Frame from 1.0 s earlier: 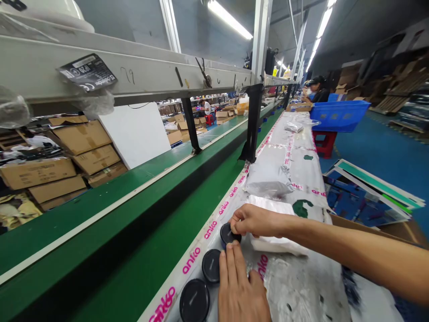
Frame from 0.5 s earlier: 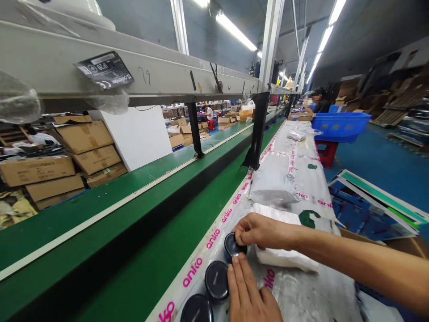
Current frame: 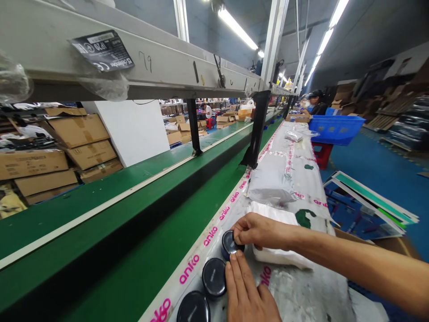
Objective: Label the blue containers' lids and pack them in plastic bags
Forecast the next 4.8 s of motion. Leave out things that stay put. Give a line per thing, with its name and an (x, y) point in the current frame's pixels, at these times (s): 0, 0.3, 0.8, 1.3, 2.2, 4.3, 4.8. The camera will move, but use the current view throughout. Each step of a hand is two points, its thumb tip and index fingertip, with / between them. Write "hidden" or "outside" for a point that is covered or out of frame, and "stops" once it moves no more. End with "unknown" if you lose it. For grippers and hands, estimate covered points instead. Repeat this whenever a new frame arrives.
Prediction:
left hand: (254, 281)/(254, 279) (255, 282)/(254, 279) (254, 282)/(255, 283) (253, 284)/(254, 286) (250, 282)/(252, 288) unknown
right hand: (243, 243)/(242, 244) (241, 242)/(239, 243) (241, 241)/(238, 242) (240, 241)/(237, 241) (232, 240)/(237, 240) unknown

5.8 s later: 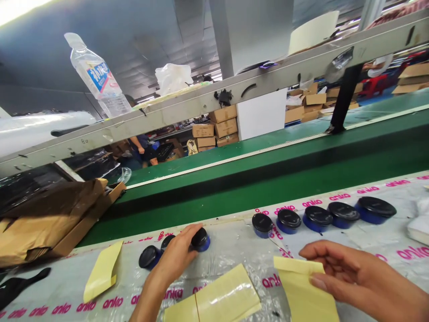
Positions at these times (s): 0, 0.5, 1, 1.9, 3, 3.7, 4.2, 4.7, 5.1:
blue container with black lid: (200, 239) (205, 240) (206, 241) (211, 244) stops
yellow label backing sheet: (307, 292) (311, 293) (312, 289) (252, 278) (227, 298) (200, 301) (67, 308) (126, 285) (124, 273)
left hand: (194, 252)/(204, 225) (203, 250)/(208, 227) (202, 251)/(213, 232) (224, 246)/(225, 236) (221, 266)/(219, 286) (197, 267)/(200, 267) (55, 318)/(65, 305) outside/(119, 310) (130, 315)/(133, 305)
right hand: (306, 274)/(298, 263) (312, 277)/(305, 266) (316, 274)/(307, 265) (250, 252)/(248, 240) (238, 246)/(240, 255) (219, 235)/(222, 240) (212, 245)/(221, 255) (216, 251)/(226, 262) (203, 260)/(213, 270)

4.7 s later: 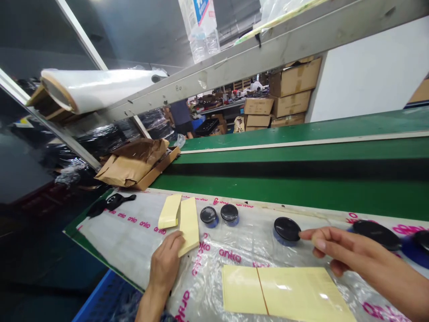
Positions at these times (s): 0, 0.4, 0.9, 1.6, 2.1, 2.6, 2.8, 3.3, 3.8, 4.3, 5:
blue container with black lid: (286, 231) (286, 231) (286, 231) (286, 231) (286, 231) (291, 224) stops
yellow label backing sheet: (189, 225) (190, 216) stops
left hand: (173, 246)/(184, 241) (203, 252)/(204, 245) (285, 240)/(285, 247) (302, 252)/(300, 263) (281, 234)/(272, 211) (291, 235)/(274, 202) (290, 235)/(273, 202) (288, 236)/(275, 203) (290, 237)/(278, 203) (290, 237)/(279, 203) (290, 236)/(274, 203)
right hand: (311, 238)/(313, 253) (297, 241)/(298, 254) (288, 238)/(290, 250) (308, 237)/(311, 247) (303, 220)/(307, 230) (299, 222)/(301, 230) (300, 225)/(300, 231) (300, 224)/(302, 232) (301, 225)/(300, 231) (302, 227)/(298, 232) (292, 220)/(294, 215)

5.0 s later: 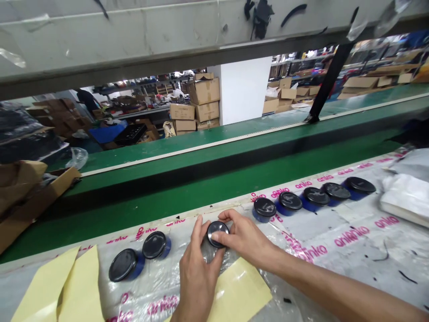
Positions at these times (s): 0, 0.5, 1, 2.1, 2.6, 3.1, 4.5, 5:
blue container with black lid: (157, 246) (157, 246) (157, 246) (174, 242) (175, 244) (177, 243) stops
left hand: (219, 246)/(200, 217) (205, 249)/(202, 238) (210, 251)/(205, 234) (183, 248)/(162, 225) (180, 250)/(168, 231) stops
right hand: (217, 229)/(218, 221) (202, 231)/(198, 229) (206, 235)/(207, 242) (182, 243)/(184, 251) (180, 242)/(183, 253) (184, 241)/(185, 249) (184, 242)/(183, 253) (179, 244)/(186, 237)

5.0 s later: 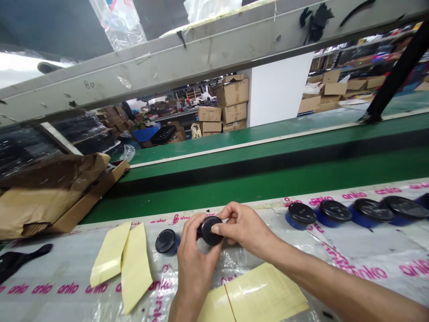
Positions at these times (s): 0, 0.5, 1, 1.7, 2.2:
blue container with black lid: (212, 231) (207, 229) (208, 229) (200, 223) (200, 223)
left hand: (217, 233)/(207, 217) (218, 232)/(193, 210) (218, 233)/(194, 211) (210, 227)/(193, 209) (251, 321)/(247, 263)
right hand: (215, 228)/(221, 224) (215, 219)/(214, 220) (214, 221)/(211, 221) (282, 273)/(272, 263) (302, 297)/(276, 263)

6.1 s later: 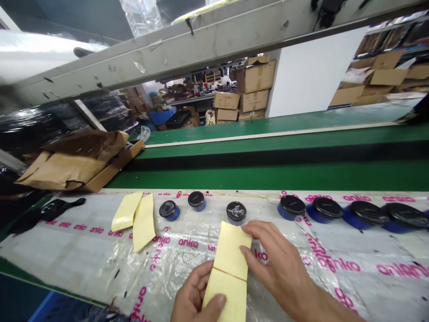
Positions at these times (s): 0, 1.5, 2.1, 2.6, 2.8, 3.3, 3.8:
rubber-banded stack of yellow label sheets: (229, 271) (215, 286) (210, 287) (200, 289) (199, 287) (187, 278) (187, 278)
right hand: (248, 246)/(243, 237) (219, 267)/(215, 270) (217, 266)/(215, 276) (212, 268)/(205, 276) (212, 263)/(208, 272) (202, 249)/(204, 256) (197, 246)/(200, 253)

